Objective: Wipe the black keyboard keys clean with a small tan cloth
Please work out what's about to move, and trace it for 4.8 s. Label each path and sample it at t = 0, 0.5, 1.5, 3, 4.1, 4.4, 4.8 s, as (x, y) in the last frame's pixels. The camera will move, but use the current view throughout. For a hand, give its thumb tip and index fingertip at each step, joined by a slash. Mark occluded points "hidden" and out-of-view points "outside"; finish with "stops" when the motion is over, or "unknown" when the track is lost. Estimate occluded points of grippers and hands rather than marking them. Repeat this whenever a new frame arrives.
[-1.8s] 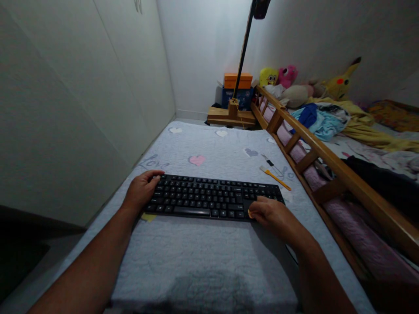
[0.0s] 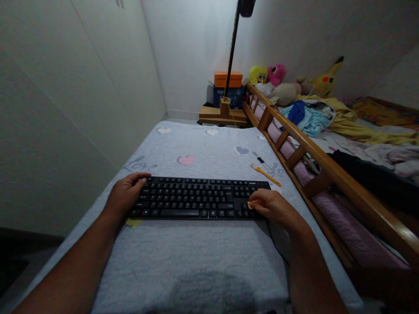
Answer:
small tan cloth: (251, 205) (251, 206) (249, 213) (253, 213) (246, 205) (245, 208) (245, 211)
right hand: (252, 205)/(249, 207) (254, 206)/(251, 208) (252, 214)/(249, 217) (254, 215)/(252, 218) (247, 205)/(245, 207) (246, 208)/(243, 211) (245, 210)/(244, 212)

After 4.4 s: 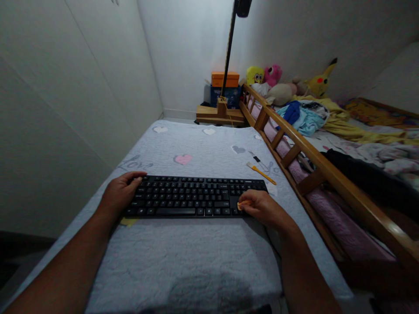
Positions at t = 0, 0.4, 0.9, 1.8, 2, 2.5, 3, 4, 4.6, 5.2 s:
small tan cloth: (241, 206) (241, 208) (242, 209) (241, 203) (242, 207) (244, 214) (241, 200) (243, 212) (235, 211) (241, 211)
right hand: (242, 206)/(239, 208) (241, 208)/(240, 210) (243, 210)/(240, 212) (242, 204)/(239, 206) (243, 208)/(239, 210) (244, 215)/(242, 217) (241, 201)/(239, 202) (244, 213)/(242, 216) (235, 212)/(233, 215) (243, 212)/(240, 215)

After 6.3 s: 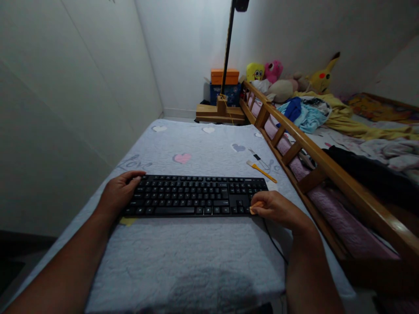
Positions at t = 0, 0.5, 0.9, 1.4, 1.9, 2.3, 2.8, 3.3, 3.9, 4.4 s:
small tan cloth: (253, 208) (241, 204) (245, 201) (244, 202) (249, 189) (244, 191) (243, 185) (244, 177) stops
right hand: (253, 210)/(253, 213) (241, 204)/(238, 206) (245, 200)/(243, 203) (245, 201)/(243, 203) (249, 188)/(247, 189) (245, 191)/(243, 194) (243, 184)/(241, 186) (244, 177)/(241, 178) (245, 180)/(242, 181) (242, 180)/(240, 182)

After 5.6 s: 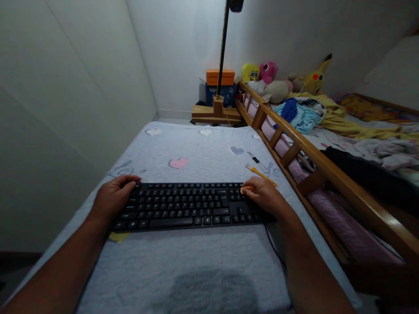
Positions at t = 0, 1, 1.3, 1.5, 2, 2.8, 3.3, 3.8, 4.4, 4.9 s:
small tan cloth: (244, 190) (245, 198) (237, 189) (238, 193) (237, 190) (239, 198) (232, 183) (236, 183) (235, 184) (243, 184)
right hand: (244, 190)/(241, 192) (246, 198)/(243, 200) (238, 189)/(235, 191) (239, 193)/(236, 195) (237, 190)/(235, 191) (239, 197)/(237, 199) (234, 183)/(231, 185) (237, 184)/(235, 186) (236, 184)/(233, 187) (244, 184)/(242, 187)

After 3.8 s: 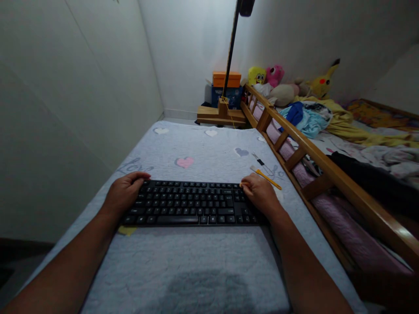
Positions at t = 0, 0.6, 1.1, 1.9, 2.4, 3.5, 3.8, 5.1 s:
small tan cloth: (242, 184) (240, 185) (249, 186) (238, 185) (245, 185) (239, 186) (243, 187) (256, 186)
right hand: (243, 185)/(241, 187) (241, 186)/(239, 188) (250, 185)/(247, 188) (238, 186)/(236, 188) (246, 186)/(243, 188) (240, 186)/(237, 187) (244, 187)/(241, 189) (256, 186)/(254, 188)

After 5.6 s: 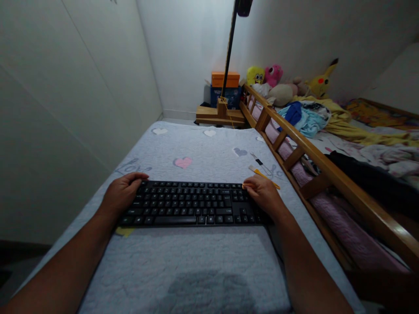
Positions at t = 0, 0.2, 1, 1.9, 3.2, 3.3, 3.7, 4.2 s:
small tan cloth: (245, 186) (249, 187) (250, 187) (260, 192) (258, 208) (258, 209) (259, 207) (260, 194)
right hand: (246, 186)/(243, 188) (250, 187)/(247, 188) (251, 187)/(248, 188) (260, 193)/(258, 195) (261, 210)/(256, 211) (261, 211)/(256, 213) (260, 207)/(257, 208) (260, 194)/(257, 195)

